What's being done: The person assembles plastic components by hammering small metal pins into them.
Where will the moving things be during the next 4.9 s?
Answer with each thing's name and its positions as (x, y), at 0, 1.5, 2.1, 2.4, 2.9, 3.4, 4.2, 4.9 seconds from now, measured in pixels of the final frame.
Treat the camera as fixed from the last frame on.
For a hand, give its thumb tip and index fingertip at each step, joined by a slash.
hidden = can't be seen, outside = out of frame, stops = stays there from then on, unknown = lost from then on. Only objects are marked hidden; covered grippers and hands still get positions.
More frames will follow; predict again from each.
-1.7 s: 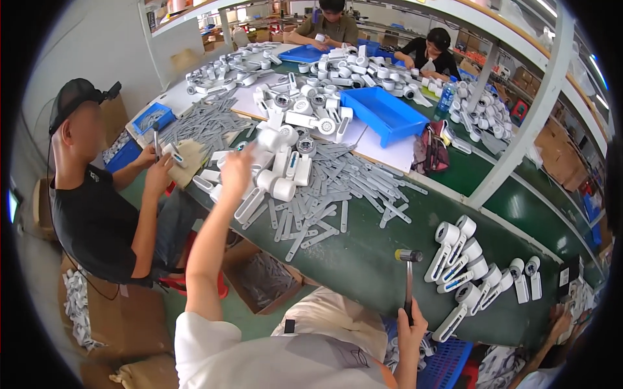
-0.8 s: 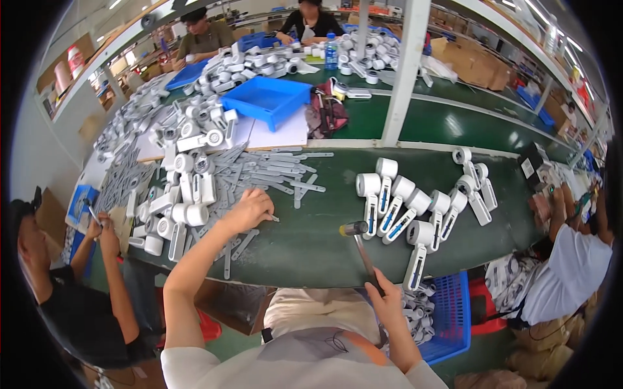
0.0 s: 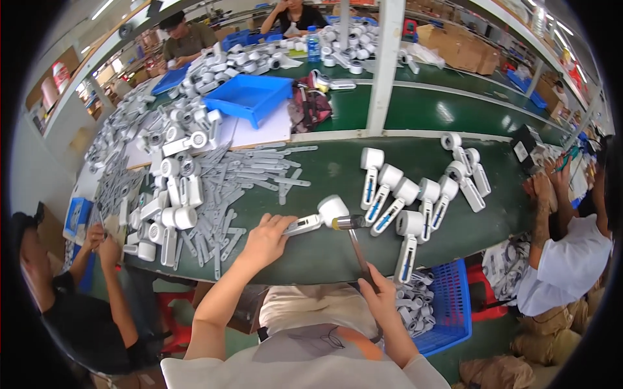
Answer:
small mallet with yellow tip: (358, 250) (330, 246) (333, 248) (333, 255) (324, 259) (311, 263) (329, 262) (335, 254)
white plastic fan housing: (319, 217) (309, 233) (313, 234) (313, 236) (313, 234) (314, 234) (315, 235) (306, 235)
gray plastic strip: (291, 229) (287, 233) (292, 244) (294, 246) (293, 249) (297, 245) (295, 248) (289, 244)
left hand: (286, 236)/(295, 217) (292, 236)/(291, 228) (293, 254)/(285, 242) (297, 254)/(289, 244) (294, 258)/(288, 245) (291, 257)/(284, 245) (293, 257)/(287, 247) (284, 253)/(277, 244)
right hand: (360, 281)/(365, 262) (346, 276)/(345, 254) (345, 278)/(345, 255) (346, 287)/(344, 265) (341, 287)/(339, 267) (332, 289)/(328, 269) (340, 287)/(338, 267) (351, 279)/(350, 261)

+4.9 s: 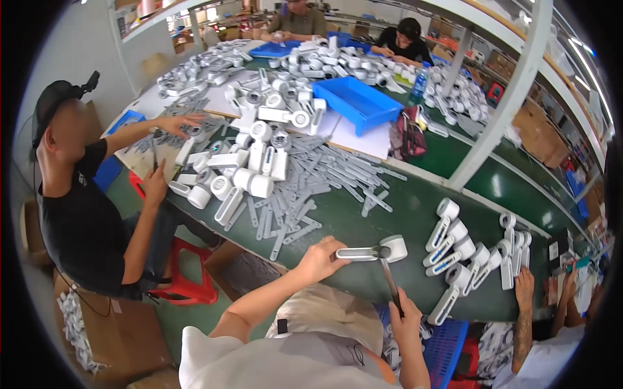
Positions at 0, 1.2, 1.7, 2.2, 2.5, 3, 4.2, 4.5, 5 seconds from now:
small mallet with yellow tip: (389, 278) (407, 290) (420, 293) (419, 286) (398, 284) (398, 287) (398, 270) (378, 275) (374, 273)
white plastic fan housing: (443, 222) (443, 222) (443, 222) (414, 235) (388, 253) (384, 254) stops
gray plastic strip: (378, 201) (379, 199) (424, 209) (391, 234) (363, 250) (367, 251) (364, 251) stops
left hand: (346, 260)/(344, 249) (376, 206)/(381, 200) (435, 225)/(427, 214) (391, 244)/(393, 233) (358, 252)/(363, 237) (365, 252)/(372, 244) (365, 255)/(364, 244) (353, 260)/(353, 246) (350, 262)/(349, 248)
right hand: (392, 305)/(399, 289) (398, 317)/(411, 304) (411, 317)/(421, 304) (407, 314)/(416, 301) (392, 313)/(401, 298) (391, 316)/(401, 301) (402, 300)/(410, 282) (386, 305)/(393, 285) (383, 302)/(388, 283)

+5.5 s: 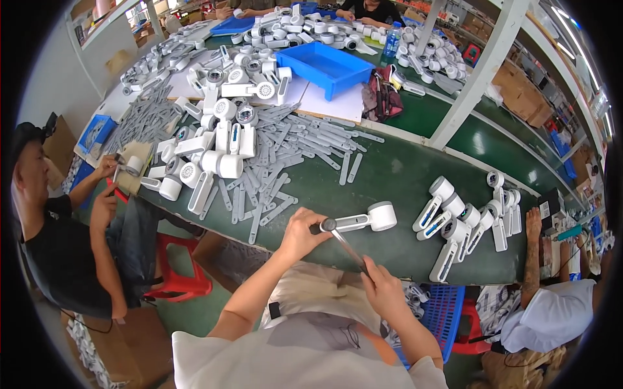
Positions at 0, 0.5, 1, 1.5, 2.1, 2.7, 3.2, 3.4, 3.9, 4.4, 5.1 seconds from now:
small mallet with yellow tip: (349, 249) (359, 246) (377, 247) (388, 236) (397, 223) stops
white plastic fan housing: (364, 220) (364, 219) (364, 220) (368, 218) (186, 121) hidden hidden hidden hidden hidden hidden
gray plastic strip: (345, 169) (345, 169) (345, 169) (345, 169) (345, 169) (345, 169) (337, 164) (334, 153) (303, 149) hidden hidden
left hand: (328, 235)/(326, 222) (330, 234)/(328, 220) (331, 234)/(329, 221) (344, 230)/(348, 212) (179, 143)/(175, 128) (325, 162)/(327, 152) (339, 170)/(333, 168) (341, 157)/(337, 155) (301, 153)/(299, 151) (185, 130)/(184, 131) (194, 99)/(191, 81)
right hand: (365, 276)/(367, 256) (372, 274)/(374, 254) (383, 275)/(388, 255) (392, 265)/(397, 247) (391, 253)/(394, 237) stops

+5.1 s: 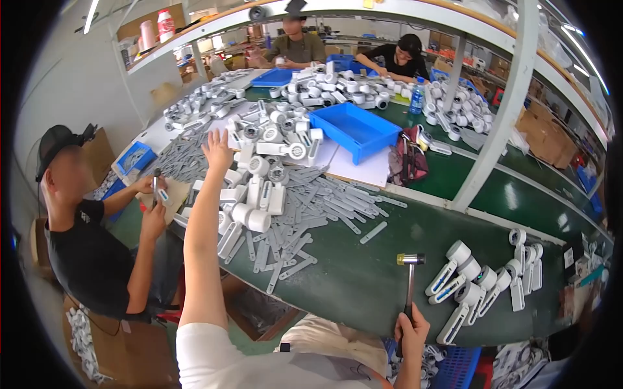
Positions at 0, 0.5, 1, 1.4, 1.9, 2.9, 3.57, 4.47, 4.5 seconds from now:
small mallet with yellow tip: (410, 286) (410, 290) (479, 313) (467, 296) (465, 303) (411, 312) (401, 287) (407, 284) (406, 286)
white plastic fan housing: (450, 265) (450, 265) (450, 265) (450, 265) (447, 260) (384, 264) (387, 266) (383, 267) (382, 268)
gray plastic strip: (373, 232) (373, 232) (375, 226) (383, 232) (440, 263) (368, 266) (370, 268) (364, 268) (364, 269)
left hand: (231, 151)/(229, 133) (358, 205)/(362, 199) (374, 228)/(368, 221) (385, 232)/(380, 230) (445, 273)/(442, 253) (369, 262)/(367, 260) (369, 270)/(374, 261) (363, 271)/(364, 261) (361, 274)/(359, 264)
right hand: (401, 315)/(405, 299) (399, 318)/(406, 302) (456, 336)/(470, 325) (448, 316)/(465, 307) (447, 326)/(462, 315) (398, 341)/(409, 326) (398, 314)/(405, 299) (401, 311)/(409, 291) (399, 312)/(407, 293)

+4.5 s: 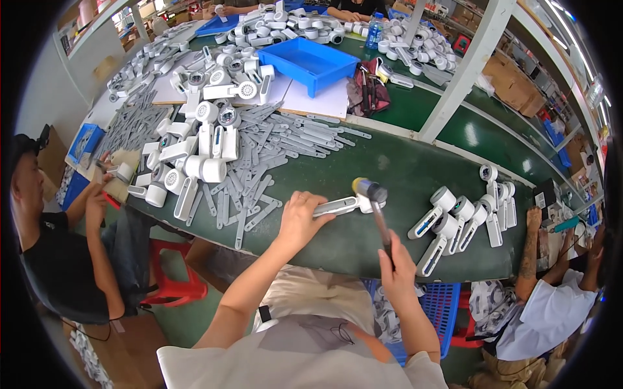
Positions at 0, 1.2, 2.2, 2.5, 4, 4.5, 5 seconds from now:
small mallet with yellow tip: (382, 222) (337, 235) (367, 228) (376, 222) (387, 218) (380, 220) (423, 256)
gray plastic strip: (240, 231) (240, 231) (240, 231) (240, 231) (238, 237) (252, 212) (407, 221)
left hand: (330, 213)/(327, 202) (324, 218)/(319, 208) (328, 220)/(323, 208) (327, 218)/(323, 203) (233, 234)/(243, 230) (249, 215)/(249, 209) (411, 231)/(409, 214)
right hand: (378, 251)/(384, 229) (358, 262)/(357, 241) (379, 255)/(383, 235) (383, 250)/(388, 231) (383, 248)/(386, 232) (373, 253)/(380, 237) (403, 283)/(415, 266)

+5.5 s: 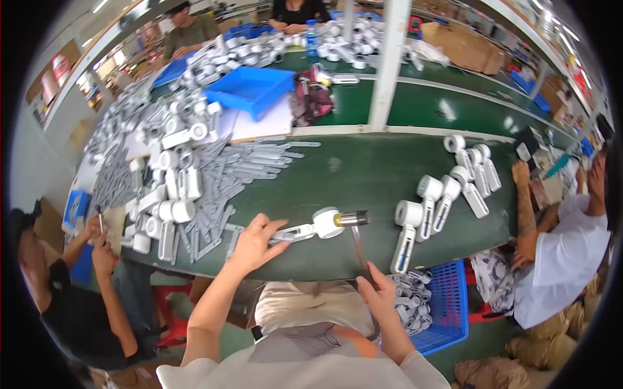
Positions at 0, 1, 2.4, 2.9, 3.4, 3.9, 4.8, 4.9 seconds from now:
small mallet with yellow tip: (358, 246) (337, 245) (318, 245) (302, 257) (330, 245) (357, 242) (421, 237) (407, 232)
white plastic fan housing: (311, 229) (313, 228) (313, 227) (314, 225) (294, 226) (136, 174) hidden hidden
white plastic fan housing: (406, 232) (406, 232) (406, 232) (406, 232) (406, 232) (406, 232) (393, 229) (373, 231)
gray plastic strip: (282, 236) (295, 230) (298, 234) (303, 232) (284, 232) (137, 180) hidden hidden
left hand: (287, 241)/(287, 222) (299, 233)/(299, 223) (294, 244)/(282, 217) (293, 243)/(278, 215) (277, 241)/(271, 229) (141, 189)/(134, 185) (367, 252)/(365, 236) (345, 250)/(342, 240)
right hand: (357, 280)/(363, 262) (349, 273)/(352, 253) (339, 273)/(335, 253) (328, 279)/(323, 260) (346, 269)/(345, 251) (364, 272)/(366, 255) (409, 265)/(417, 250) (398, 263)/(405, 247)

